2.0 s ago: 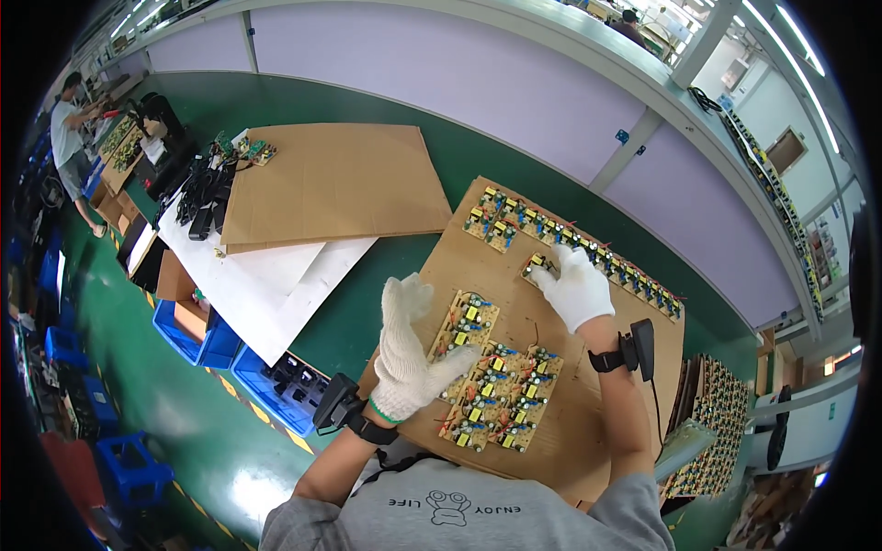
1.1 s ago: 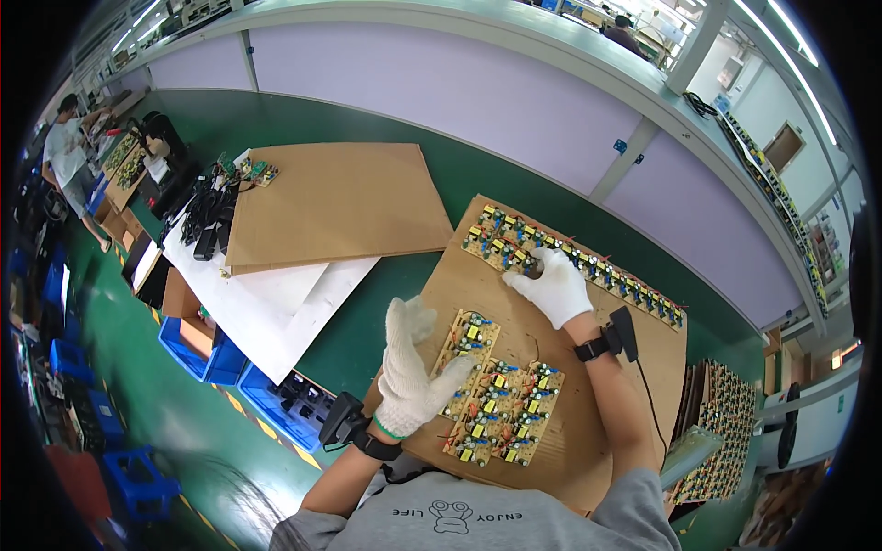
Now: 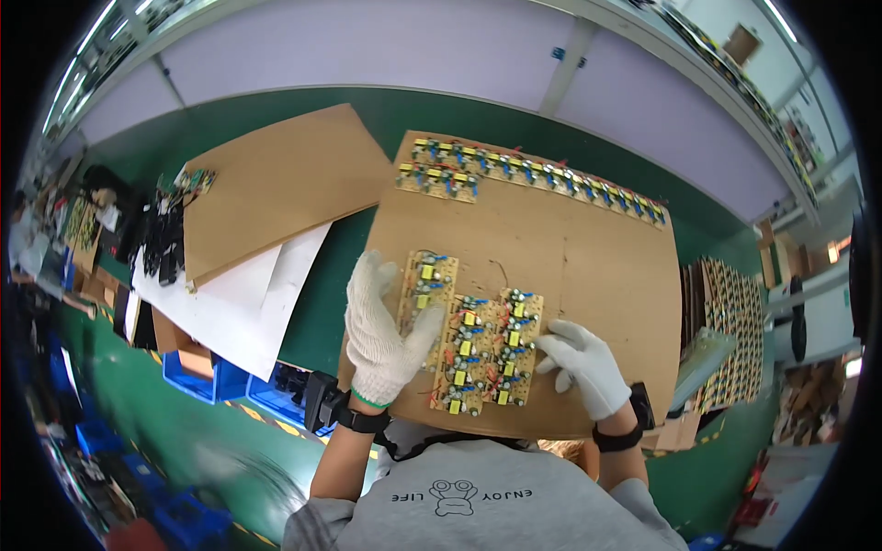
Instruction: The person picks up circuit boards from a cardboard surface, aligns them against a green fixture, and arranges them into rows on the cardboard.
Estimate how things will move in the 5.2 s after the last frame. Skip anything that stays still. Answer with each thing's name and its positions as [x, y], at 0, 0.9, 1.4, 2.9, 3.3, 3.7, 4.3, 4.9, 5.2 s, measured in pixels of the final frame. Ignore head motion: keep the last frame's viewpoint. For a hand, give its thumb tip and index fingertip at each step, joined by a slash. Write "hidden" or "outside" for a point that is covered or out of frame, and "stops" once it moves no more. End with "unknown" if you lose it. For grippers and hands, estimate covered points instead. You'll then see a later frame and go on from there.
circuit board strip: [515, 347] [520, 368] [715, 355] [691, 376] [684, 378] [706, 384] [629, 337] [446, 302] [418, 287]
left hand: [428, 312]/[366, 255] [352, 351]/[289, 329] [563, 395]/[538, 364] [628, 380]/[639, 350] [631, 383]/[641, 352] [692, 398]/[707, 369] [594, 347]/[613, 306] [453, 328]/[428, 278] [426, 317]/[402, 268]
right hand: [548, 333]/[552, 327] [516, 352]/[522, 324] [694, 369]/[701, 365] [689, 370]/[686, 374] [691, 368]/[684, 376] [713, 385]/[712, 357] [644, 295]/[637, 288] [506, 197]/[501, 206] [511, 204]/[520, 191]

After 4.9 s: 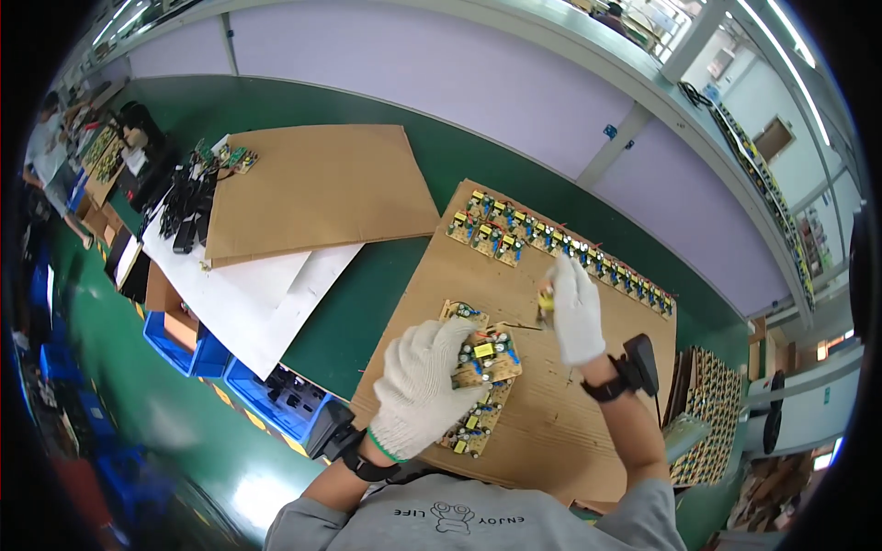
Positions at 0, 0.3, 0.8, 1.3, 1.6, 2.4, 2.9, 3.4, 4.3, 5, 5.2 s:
circuit board strip: [484, 358] [454, 337] [447, 342] [445, 342] [447, 342] [447, 341] [460, 338] [478, 345] [433, 333] [454, 330] [470, 341]
small circuit board: [547, 302] [539, 291] [541, 284] [537, 262] stops
small circuit board: hidden hidden hidden hidden hidden hidden hidden hidden [553, 318] [556, 274] [552, 273]
left hand: [479, 381]/[471, 332] [451, 363]/[442, 313] [443, 365]/[438, 318] [443, 364]/[436, 318] [444, 365]/[438, 318] [443, 363]/[438, 316] [449, 361]/[446, 308] [455, 358]/[465, 314] [461, 356]/[429, 296] [467, 356]/[427, 270] [477, 363]/[454, 281]
right hand: [550, 271]/[540, 276] [548, 275]/[558, 264] [526, 303]/[547, 271] [529, 281]/[549, 255] [530, 279]/[548, 250] [530, 283]/[546, 245] [532, 259]/[543, 249] [491, 295]/[477, 314] [539, 334]/[566, 297] [542, 291]/[564, 261] [540, 290]/[560, 264]

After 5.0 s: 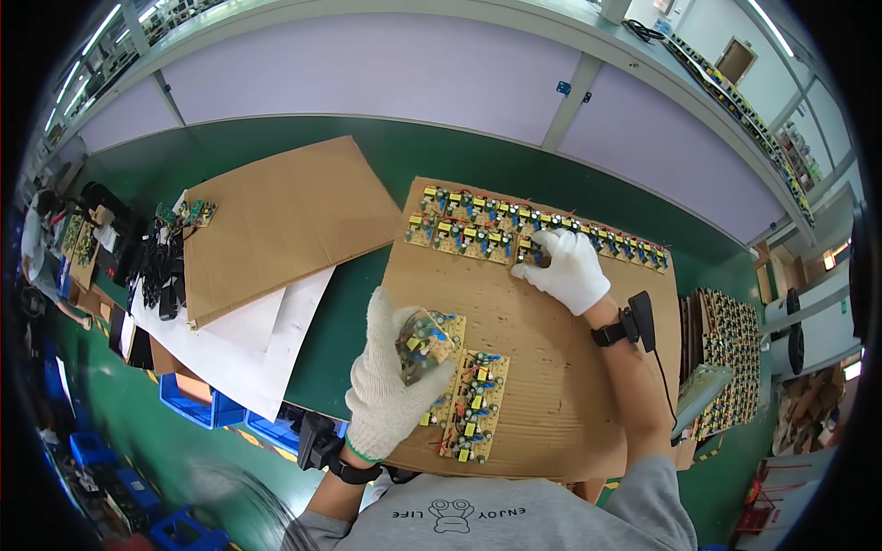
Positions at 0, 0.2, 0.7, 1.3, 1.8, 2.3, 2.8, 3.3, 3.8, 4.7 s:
circuit board strip: [425, 344] [443, 353] [486, 346] [489, 364] [495, 388] [495, 399] [475, 371] [503, 362] [584, 276] [564, 260]
small circuit board: hidden hidden hidden hidden [519, 352] [569, 291] [550, 269] [543, 257] stops
left hand: [447, 367]/[381, 291] [458, 371]/[409, 298] [481, 378]/[434, 277] [489, 377]/[482, 346] [502, 400]/[500, 364] [503, 411]/[508, 382] [493, 394]/[472, 345] [512, 389]/[505, 323] [448, 361]/[404, 293] [416, 364]/[383, 315]
right hand: [520, 273]/[536, 236] [518, 272]/[533, 240] [515, 278]/[504, 295] [500, 329]/[498, 345] [521, 329]/[518, 325] [572, 270]/[590, 264] [541, 292]/[556, 254] [503, 336]/[500, 298] [588, 263]/[603, 238] [565, 261]/[571, 243]

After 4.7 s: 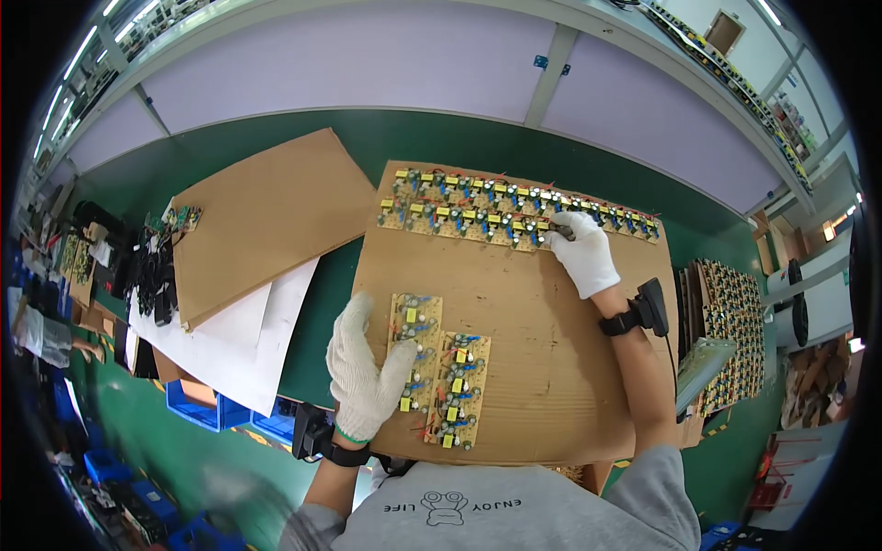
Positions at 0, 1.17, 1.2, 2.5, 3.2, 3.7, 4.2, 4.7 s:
circuit board strip: [458, 390] [595, 384] [602, 386] [689, 382] [680, 388] [682, 384] [697, 407] [692, 381]
left hand: [397, 348]/[360, 300] [572, 410]/[571, 389] [584, 412]/[582, 386] [670, 388]/[666, 378] [676, 402]/[671, 386] [691, 412]/[680, 371] [678, 419]/[698, 396] [685, 411]/[714, 360]
right hand: [549, 235]/[555, 217] [578, 422]/[582, 388] [587, 419]/[594, 389] [694, 379]/[690, 383] [696, 381]/[686, 376] [709, 394]/[698, 379] [682, 419]/[696, 398] [683, 384]/[691, 383]

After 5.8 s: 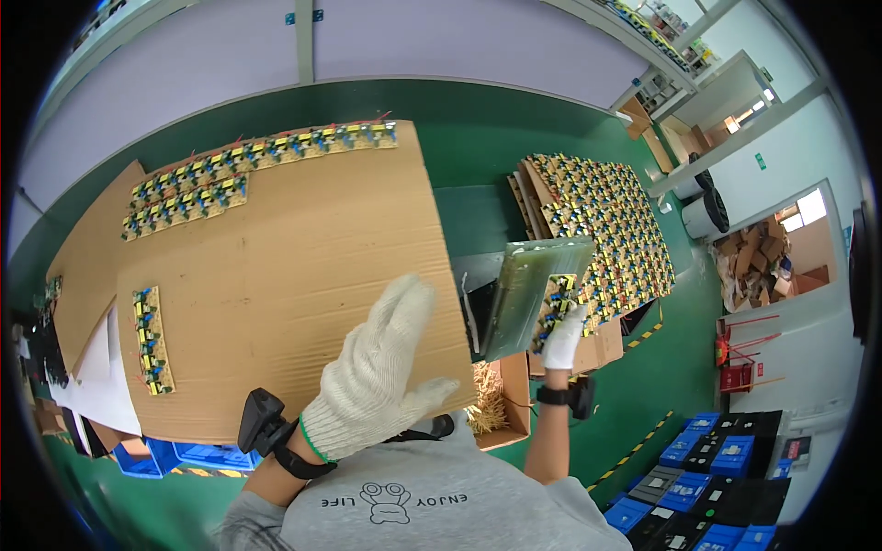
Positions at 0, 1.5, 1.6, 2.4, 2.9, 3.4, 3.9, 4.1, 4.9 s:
circuit board strip: [555, 311] [263, 299] [271, 302] [267, 303] [270, 301] [271, 298] [273, 299] [265, 298] [299, 313]
small circuit board: hidden [305, 227] [302, 212] [280, 178] [268, 182] stops
small circuit board: hidden hidden hidden hidden hidden [334, 216] [310, 175] [292, 176] [292, 176]
left hand: [447, 390]/[428, 293] [282, 324]/[246, 267] [285, 328]/[255, 272] [284, 325]/[243, 265] [295, 321]/[218, 248] [303, 308]/[241, 244] [307, 309]/[241, 244] [306, 306]/[231, 246] [312, 329]/[281, 290]
right hand: [573, 306]/[561, 295] [288, 182]/[287, 212] [283, 186]/[300, 181] [273, 197]/[289, 171] [265, 229]/[272, 268] [334, 235]/[335, 188] [298, 203]/[315, 160] [294, 199]/[310, 173] [307, 247]/[300, 281]

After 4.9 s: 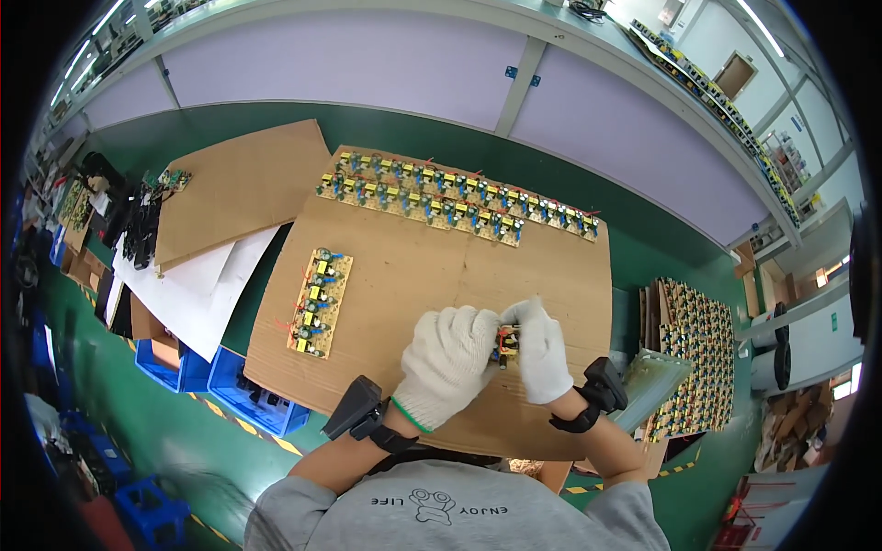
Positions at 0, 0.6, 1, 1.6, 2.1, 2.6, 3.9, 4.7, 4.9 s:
circuit board strip: [495, 347] [490, 356] [491, 359] [505, 345] [539, 304] [548, 241] stops
circuit board strip: [320, 303] [320, 303] [320, 303] [320, 303] [320, 303] [320, 303] [574, 377] [640, 397] [665, 407]
small circuit board: hidden [549, 308] [543, 260] [528, 235] stops
left hand: [489, 362]/[489, 324] [497, 366]/[493, 339] [502, 370]/[495, 342] [510, 384]/[482, 295] [468, 346]/[450, 283] [485, 346]/[457, 289] [561, 407]/[538, 354] [626, 465]/[636, 457] [621, 468]/[626, 459]
right hand: [526, 300]/[501, 322] [549, 283]/[560, 273] [527, 286]/[543, 251] [514, 321]/[529, 271] [529, 319]/[547, 300] [534, 255]/[552, 218] [573, 391]/[567, 364] [643, 400]/[643, 394] [657, 409]/[656, 405]

